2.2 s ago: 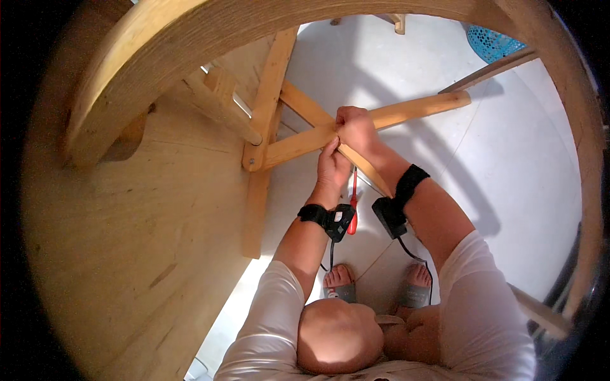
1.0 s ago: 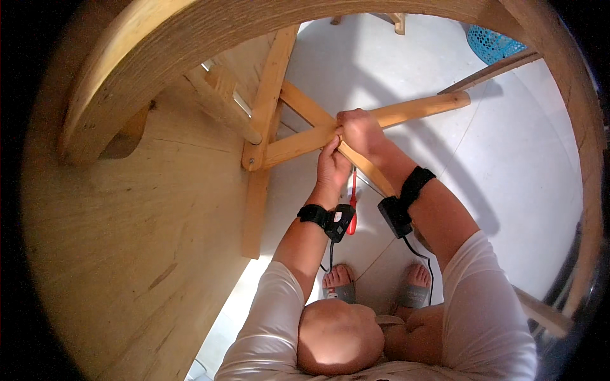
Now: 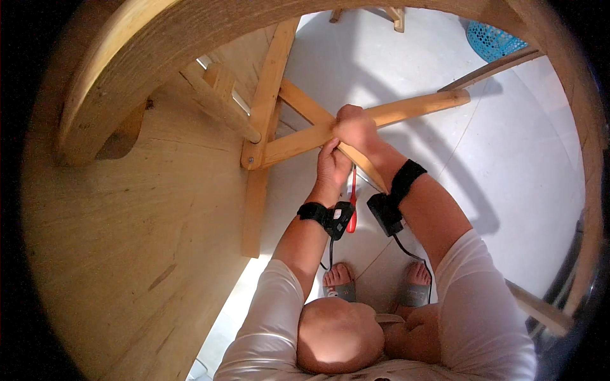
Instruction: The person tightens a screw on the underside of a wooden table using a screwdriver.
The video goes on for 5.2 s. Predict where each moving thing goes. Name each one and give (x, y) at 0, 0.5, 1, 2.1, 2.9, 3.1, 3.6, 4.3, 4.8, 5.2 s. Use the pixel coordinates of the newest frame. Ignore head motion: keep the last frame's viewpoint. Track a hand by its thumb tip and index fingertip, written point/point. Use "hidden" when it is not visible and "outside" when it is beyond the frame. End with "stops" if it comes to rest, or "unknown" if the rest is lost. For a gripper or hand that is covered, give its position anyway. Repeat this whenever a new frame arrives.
left hand: (336, 140)/(337, 128) (332, 140)/(335, 129) (333, 139)/(335, 129) (332, 138)/(333, 128) (333, 138)/(334, 129) (333, 138)/(334, 130) (333, 138)/(334, 129) (336, 139)/(333, 128) (333, 137)/(334, 130) (328, 130)/(335, 126)
right hand: (336, 127)/(341, 122) (335, 128)/(342, 124) (339, 126)/(340, 120) (340, 137)/(336, 130) (347, 137)/(338, 132) (348, 137)/(339, 133) (350, 135)/(340, 132) (338, 134)/(336, 124) stops

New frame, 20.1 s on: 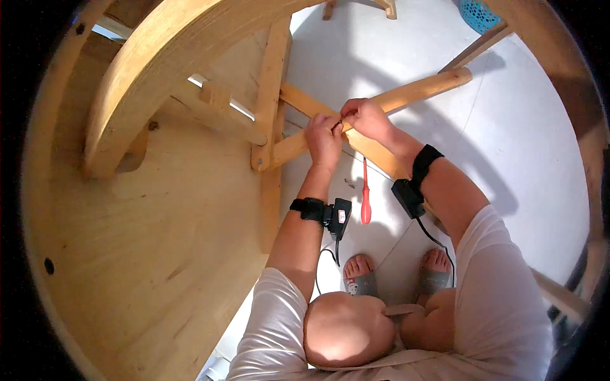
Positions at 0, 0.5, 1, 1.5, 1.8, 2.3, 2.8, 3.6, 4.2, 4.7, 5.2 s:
left hand: (339, 128)/(339, 119) (337, 127)/(334, 115) (312, 132)/(306, 117) (315, 132)/(314, 122) stops

